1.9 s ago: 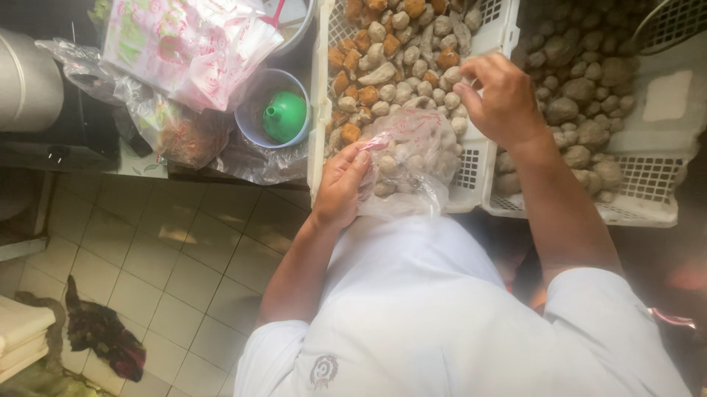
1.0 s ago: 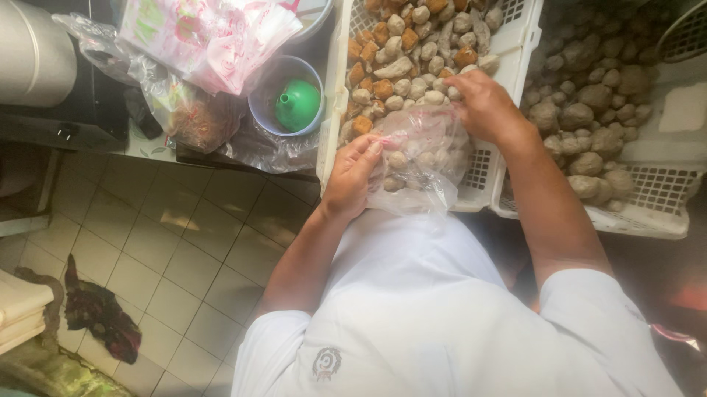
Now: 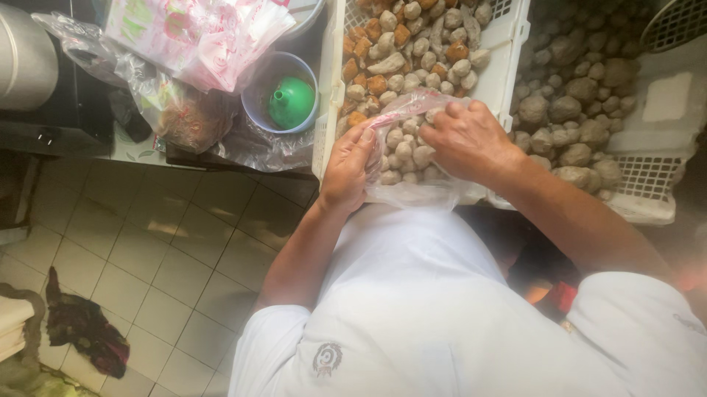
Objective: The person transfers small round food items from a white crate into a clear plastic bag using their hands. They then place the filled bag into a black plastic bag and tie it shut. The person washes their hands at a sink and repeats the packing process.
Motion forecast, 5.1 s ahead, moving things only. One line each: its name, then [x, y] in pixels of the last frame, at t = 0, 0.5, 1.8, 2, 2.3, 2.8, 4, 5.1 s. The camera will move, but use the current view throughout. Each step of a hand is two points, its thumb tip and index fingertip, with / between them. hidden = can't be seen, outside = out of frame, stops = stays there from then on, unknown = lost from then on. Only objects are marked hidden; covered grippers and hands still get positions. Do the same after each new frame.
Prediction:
clear plastic bag of meatballs: [411, 152] [430, 161] [409, 139] [398, 140] [410, 138] [405, 142] [411, 141] [410, 136]
small round meatball: hidden hidden [468, 64] [408, 136] hidden hidden hidden hidden
small round meatball: hidden hidden hidden [482, 57] [469, 73] [449, 98] hidden hidden
left hand: [371, 133]/[391, 121] [399, 154]/[412, 155] [358, 134]/[374, 123] [358, 132]/[375, 117] [357, 132]/[374, 117] [354, 132]/[372, 115] [358, 129]/[373, 109] [366, 136]/[381, 117]
right hand: [436, 145]/[431, 133] [482, 197]/[494, 185] [457, 85]/[461, 66] [420, 147]/[427, 123] [470, 71]/[465, 64] [442, 115]/[452, 93] [429, 83]/[435, 77] [447, 72]/[453, 68]

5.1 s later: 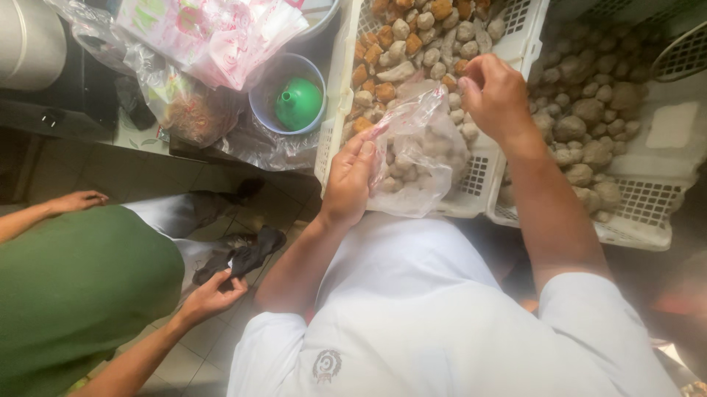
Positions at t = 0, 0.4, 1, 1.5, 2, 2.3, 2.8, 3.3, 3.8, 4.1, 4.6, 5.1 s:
clear plastic bag of meatballs: [415, 152] [414, 156] [413, 154] [415, 157] [407, 143] [427, 132] [459, 44] [429, 53] stops
black sock with white stripes: [237, 259] [237, 259] [237, 259] [237, 259] [237, 259] [237, 259] [237, 259] [237, 259] [233, 267] [235, 247] [286, 178] [282, 234]
black sock with white stripes: [262, 245] [262, 245] [262, 245] [262, 245] [262, 245] [262, 245] [262, 245] [262, 245] [241, 248] [245, 235] [251, 164] [269, 207]
left hand: [371, 148]/[388, 129] [368, 147]/[384, 128] [369, 144]/[386, 128] [378, 146]/[386, 153] [431, 186]/[431, 159] [388, 201]/[385, 177] [344, 238]/[343, 227] [294, 248]/[296, 242] [240, 261]/[231, 250] [223, 259]/[220, 244] [280, 171]/[288, 172] [290, 231]/[298, 210]
right hand: [455, 87]/[462, 83] [447, 112]/[447, 94] [447, 139]/[456, 121] [430, 172]/[448, 122] [429, 169]/[424, 165] [469, 103]/[466, 88] [513, 11]/outside [510, 79]/[517, 76] [407, 98]/[424, 62] [382, 125]/[400, 76] [380, 162]/[390, 123] [311, 263]/[299, 244]

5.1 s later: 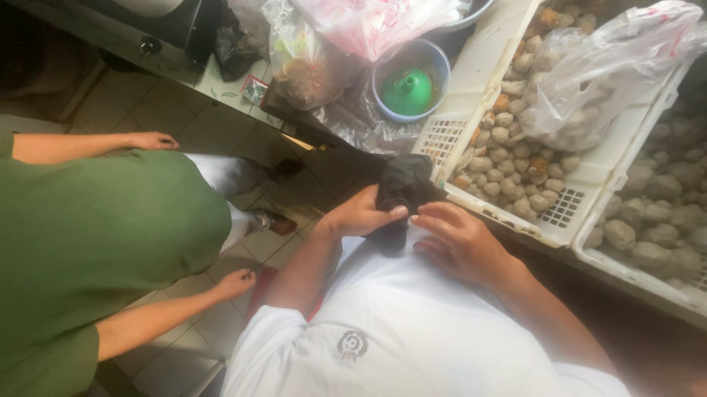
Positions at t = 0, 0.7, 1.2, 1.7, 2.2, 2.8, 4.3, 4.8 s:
black sock with white stripes: [394, 212] [379, 207] [442, 238] [457, 230] [457, 232] [446, 236] [404, 223] [388, 261]
black sock with white stripes: [405, 180] [381, 176] [351, 116] [345, 84] [335, 100] stops
left hand: [403, 211]/[411, 194] [387, 194]/[392, 183] [356, 111]/[351, 108] [355, 116]/[350, 91] [416, 198]/[411, 185] [391, 231]/[391, 233] [384, 204]/[383, 180] [364, 256]/[394, 228]
right hand: [421, 247]/[420, 224] [386, 221]/[391, 209] [440, 249]/[440, 241] [446, 232]/[444, 222] [481, 248]/[461, 232] [504, 247]/[509, 249] [427, 224]/[411, 199] [372, 205]/[366, 200]

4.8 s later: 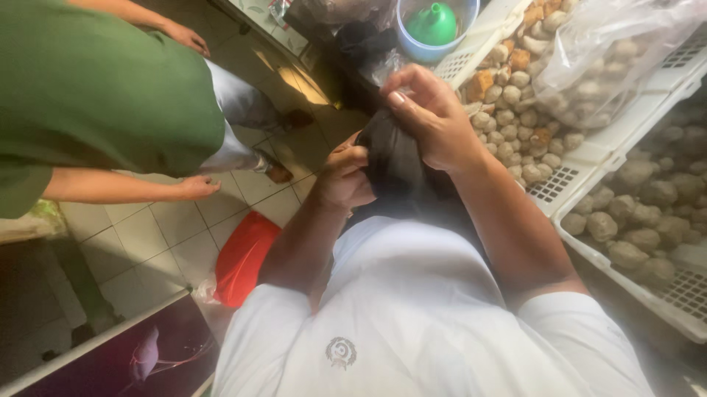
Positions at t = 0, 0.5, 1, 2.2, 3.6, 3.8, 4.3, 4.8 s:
black sock with white stripes: [394, 160] [351, 99] [276, 151] [320, 122] [346, 121] [357, 131] [365, 146] [359, 140]
left hand: [371, 149]/[408, 128] [337, 135]/[352, 88] [225, 200]/[213, 193] [322, 123]/[305, 100] [353, 123]/[351, 121] [355, 129]/[355, 128] [357, 162]/[353, 160] [340, 156]/[337, 157]
right hand: [391, 101]/[386, 96] [389, 71]/[379, 63] [342, 68]/[338, 68] [332, 116]/[323, 112] [353, 127]/[355, 129] [358, 129]/[361, 134] [360, 156]/[371, 164] [355, 171]/[368, 165]

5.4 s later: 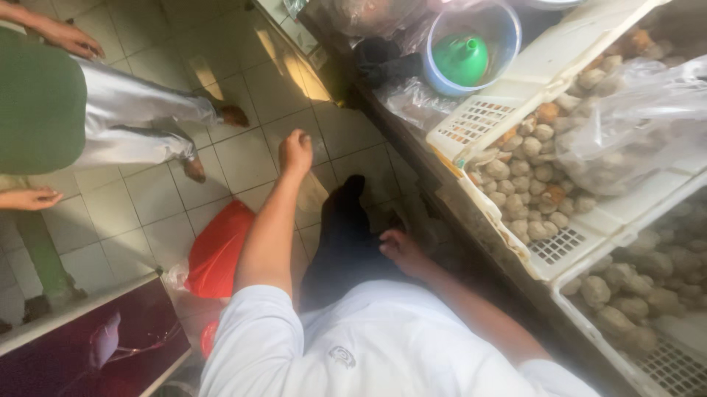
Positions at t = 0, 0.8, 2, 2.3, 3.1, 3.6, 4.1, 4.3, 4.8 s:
black sock with white stripes: [384, 63] [367, 168] [400, 214] [371, 173] [355, 163] [354, 127] [345, 151] [354, 151] [348, 152]
left hand: [315, 133]/[310, 129] [352, 159]/[363, 162] [389, 201]/[399, 196] [365, 177]/[373, 168] [334, 147]/[347, 146] [311, 102]/[344, 102] [339, 144]/[347, 142] [347, 150]/[348, 153] [313, 131]/[336, 141]
right hand: [382, 244]/[383, 237] [362, 182]/[373, 158] [418, 214]/[420, 208] [387, 166]/[389, 144] [352, 140]/[344, 124] [357, 106]/[347, 97] [352, 131]/[355, 132] [362, 126]/[365, 128] [358, 155]/[361, 149]

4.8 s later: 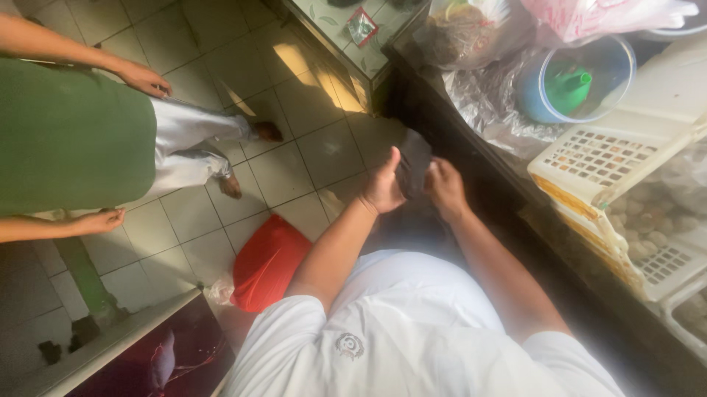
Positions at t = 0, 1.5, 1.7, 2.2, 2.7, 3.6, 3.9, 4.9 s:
black sock with white stripes: [413, 163] [415, 150] [423, 150] [420, 163] [426, 161] [417, 155] [424, 159] [421, 184]
left hand: [395, 150]/[420, 162] [388, 124]/[381, 111] [421, 155]/[413, 140] [422, 146]/[424, 146] [426, 154]/[423, 150] [434, 136]/[439, 129] [441, 175]/[435, 174] [406, 204]/[411, 200]
right hand: [430, 169]/[431, 161] [437, 161]/[434, 152] [429, 150]/[424, 141] [416, 154]/[421, 157] [420, 159]/[417, 157] [424, 161]/[428, 154] [442, 171]/[445, 168] [436, 197]/[438, 200]

